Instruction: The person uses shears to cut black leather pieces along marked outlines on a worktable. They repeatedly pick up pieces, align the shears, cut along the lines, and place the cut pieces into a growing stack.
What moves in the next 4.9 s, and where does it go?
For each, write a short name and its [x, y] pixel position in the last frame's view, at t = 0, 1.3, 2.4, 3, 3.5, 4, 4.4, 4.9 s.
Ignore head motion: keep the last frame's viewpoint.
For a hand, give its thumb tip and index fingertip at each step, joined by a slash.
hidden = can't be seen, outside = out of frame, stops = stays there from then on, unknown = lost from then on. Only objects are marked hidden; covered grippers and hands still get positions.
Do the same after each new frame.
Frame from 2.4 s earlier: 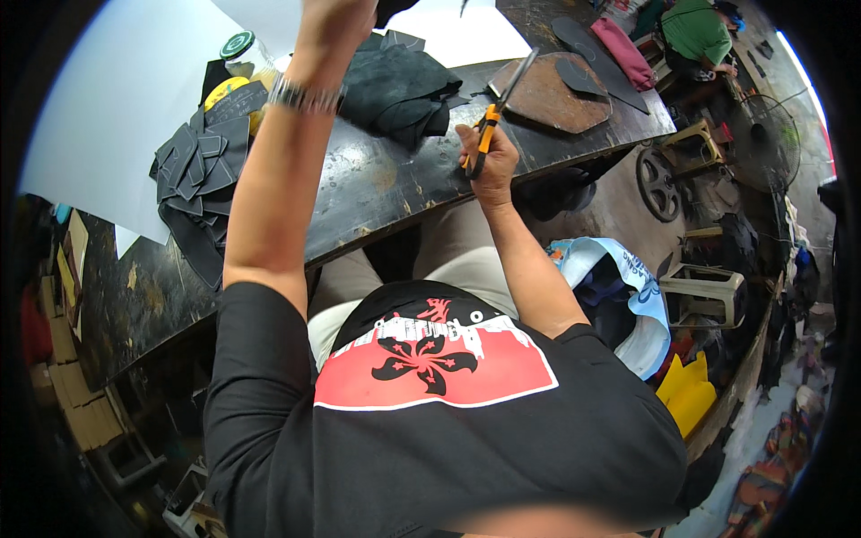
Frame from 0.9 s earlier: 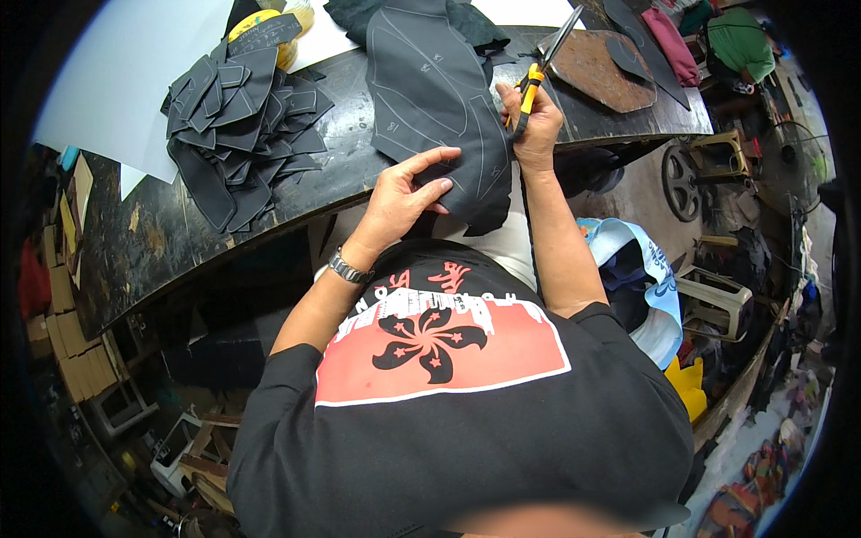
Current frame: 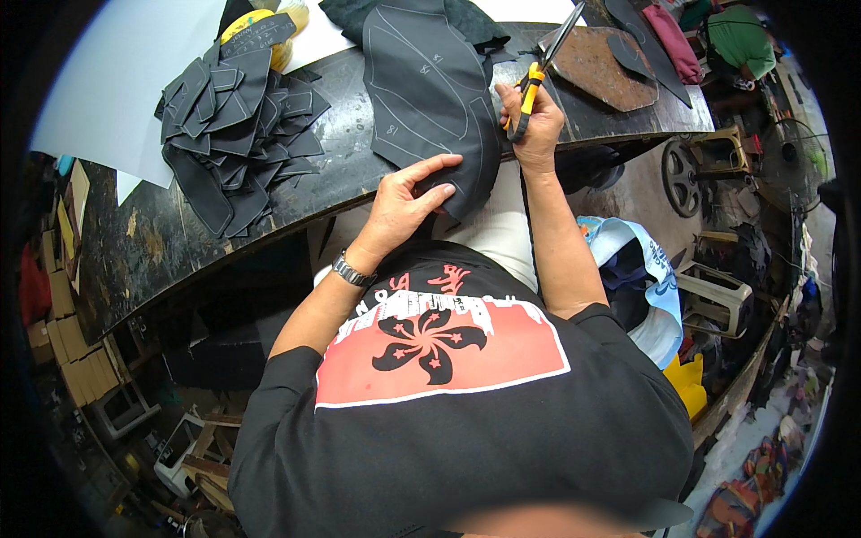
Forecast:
yellow and black shears: [535, 74] [534, 73] [524, 226] [511, 212] [510, 215] [511, 205] [510, 206] [492, 205]
large marked black leather sheet: [430, 102] [432, 103] [461, 75] [463, 84] [465, 85] [467, 91] [466, 93] [444, 99]
left hand: [452, 189]/[457, 159] [454, 192]/[458, 158] [500, 134]/[507, 102] [504, 146]/[494, 102] [503, 146]/[492, 101] [504, 159]/[492, 108] [504, 159]/[493, 107] [449, 149]/[449, 120]
right hand: [497, 86]/[509, 99] [495, 87]/[505, 99] [517, 252]/[507, 259] [496, 234]/[499, 253] [494, 237]/[501, 257] [495, 223]/[502, 247] stops

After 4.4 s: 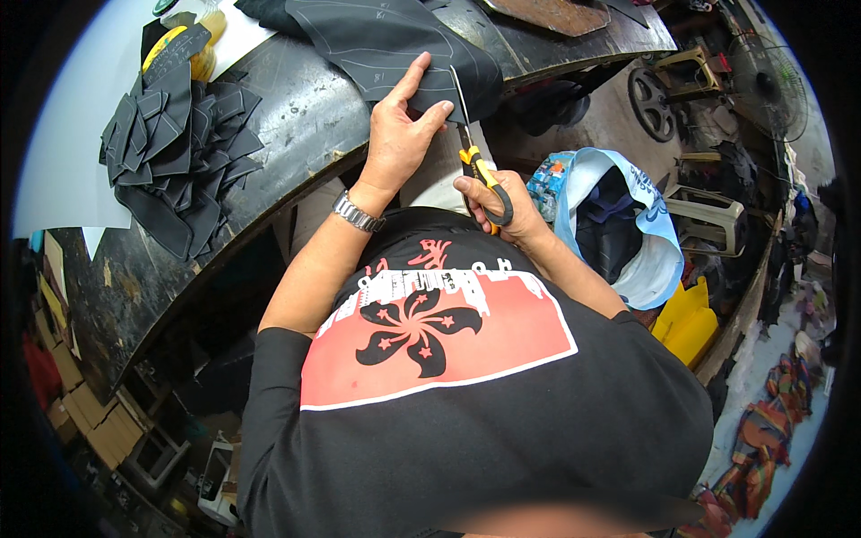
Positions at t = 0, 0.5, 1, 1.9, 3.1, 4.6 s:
yellow and black shears: [471, 155] [450, 157] [418, 162] [401, 161] [377, 152] [375, 165]
large marked black leather sheet: [397, 48] [374, 61] [356, 79] [353, 76] [352, 69] [348, 77]
left hand: [453, 106]/[430, 57] [390, 109]/[385, 81] [362, 139]/[315, 83] [355, 148]/[317, 91] [334, 136]/[299, 91] [322, 137]/[300, 99]
right hand: [455, 179]/[472, 202] [458, 177]/[465, 203] [430, 184]/[448, 203] [406, 186]/[439, 204] [370, 167]/[402, 196] [369, 194]/[397, 212]

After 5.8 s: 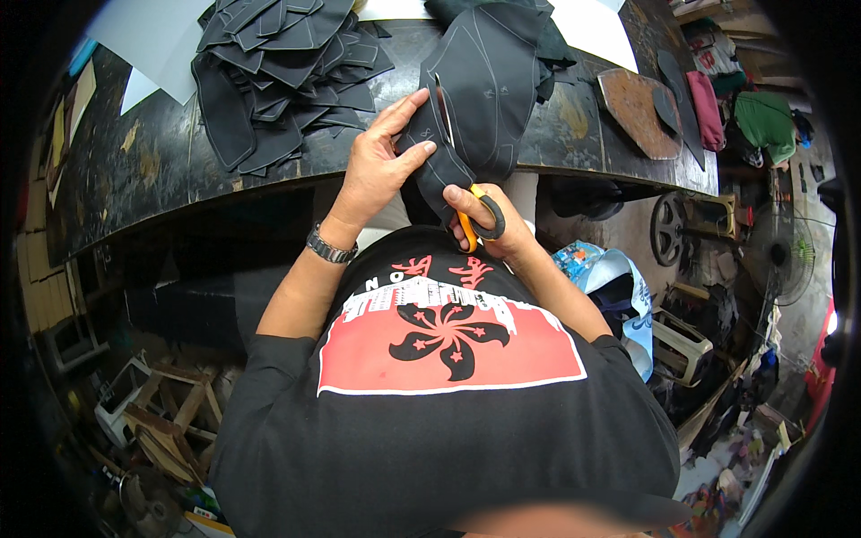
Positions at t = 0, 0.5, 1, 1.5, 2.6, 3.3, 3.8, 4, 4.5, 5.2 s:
yellow and black shears: [464, 182] [471, 193] [469, 146] [470, 140] [558, 162] [497, 147] [496, 153] [489, 161] [481, 172] [470, 184]
small black leather piece: hidden hidden [417, 179] [410, 189] [430, 134] [420, 99] [416, 97] [404, 92] [422, 72] [416, 77]
left hand: [433, 148]/[428, 94] [432, 148]/[427, 95] [416, 158]/[428, 117] [417, 174]/[433, 142] [480, 181]/[477, 122] [438, 116]/[443, 93] [443, 118]/[451, 91] [436, 115]/[438, 84] [453, 103]/[456, 56] [454, 109]/[451, 59]
right hand: [444, 187]/[452, 218] [439, 198]/[462, 225] [473, 159]/[477, 195] [460, 170]/[483, 191] [503, 178]/[502, 181] [459, 179]/[463, 182] [470, 177]/[476, 195] [468, 186]/[473, 199] [464, 201]/[462, 207] [455, 216]/[447, 212]

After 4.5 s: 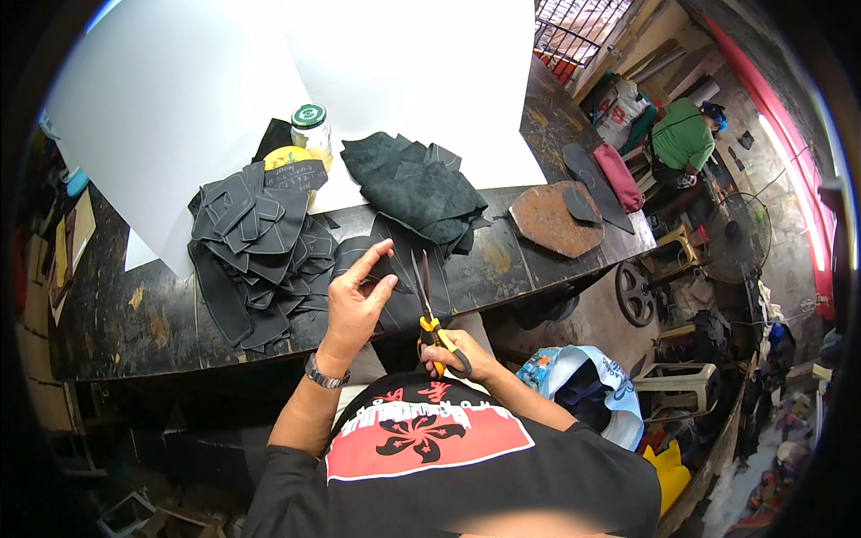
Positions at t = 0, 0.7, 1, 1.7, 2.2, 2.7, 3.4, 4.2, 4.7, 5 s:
yellow and black shears: [430, 324] [424, 336] [424, 336] [429, 333] [430, 331] [433, 335] [426, 334] [429, 339] [431, 345] [430, 336]
small black leather piece: [366, 260] [363, 265] [360, 263] [365, 263] [362, 269] [364, 267] [378, 289] stops
left hand: [394, 280]/[388, 241] [395, 285]/[384, 245] [395, 283]/[383, 245] [397, 283]/[378, 237] [400, 292]/[378, 242] [399, 291]/[377, 240] [390, 305]/[378, 246] [387, 310]/[380, 247] [384, 306]/[374, 246] [387, 299]/[365, 256]
right hand: [422, 351]/[423, 355] [417, 365]/[412, 362] [420, 366]/[417, 366] [424, 363]/[422, 363] [424, 364]/[432, 363] [428, 365]/[438, 368] [428, 364]/[433, 366] [431, 366]/[441, 373] [428, 375]/[441, 378] [426, 365]/[437, 370]

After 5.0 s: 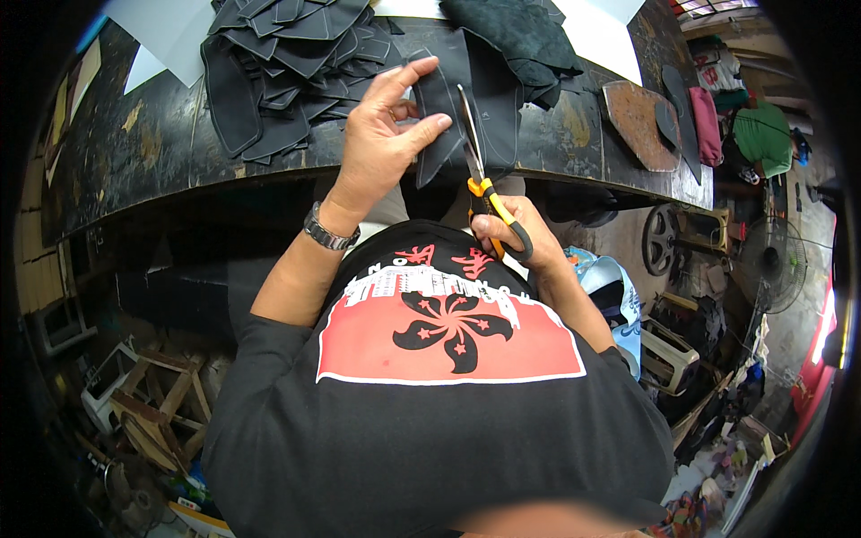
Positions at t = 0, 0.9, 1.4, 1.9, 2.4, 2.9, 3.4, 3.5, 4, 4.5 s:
yellow and black shears: [482, 186] [483, 173] [485, 176] [490, 177] [612, 103] [596, 99] stops
small black leather piece: [437, 110] [453, 121] [453, 129] [453, 146] [407, 98] [395, 43] hidden hidden hidden hidden
left hand: [449, 123]/[437, 64] [457, 144]/[448, 75] [458, 153]/[455, 87] [457, 163]/[457, 100] [412, 102]/[416, 68] [399, 58]/[399, 15] [439, 113]/[446, 75] [444, 117]/[441, 74] [455, 109]/[457, 64] [441, 75]/[443, 18]
right hand: [469, 219]/[476, 228] [470, 203]/[479, 219] [473, 204]/[482, 221] [477, 200]/[493, 222] [584, 95]/[582, 106] [567, 98]/[566, 107] stops

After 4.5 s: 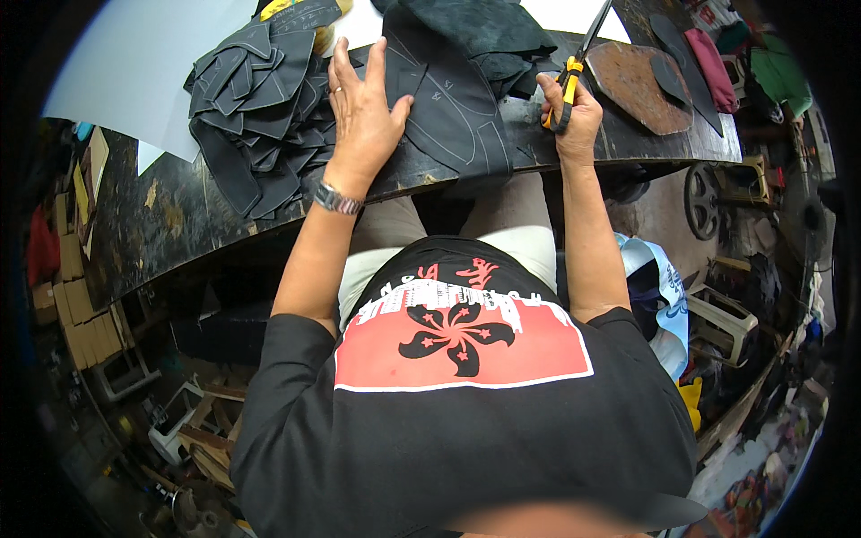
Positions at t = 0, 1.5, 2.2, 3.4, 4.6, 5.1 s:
yellow and black shears: [573, 67] [574, 67] [574, 67] [574, 68] [579, 73] [519, 178]
left hand: [409, 95]/[388, 41] [427, 112]/[433, 98] [448, 126]/[439, 91] [447, 177]/[464, 140] [426, 124]/[378, 75] [425, 122]/[408, 78]
right hand: [540, 77]/[544, 85] [539, 79]/[544, 85] [539, 80]/[545, 86] [542, 79]/[545, 87] [544, 80]/[548, 96] [507, 195]/[510, 219]

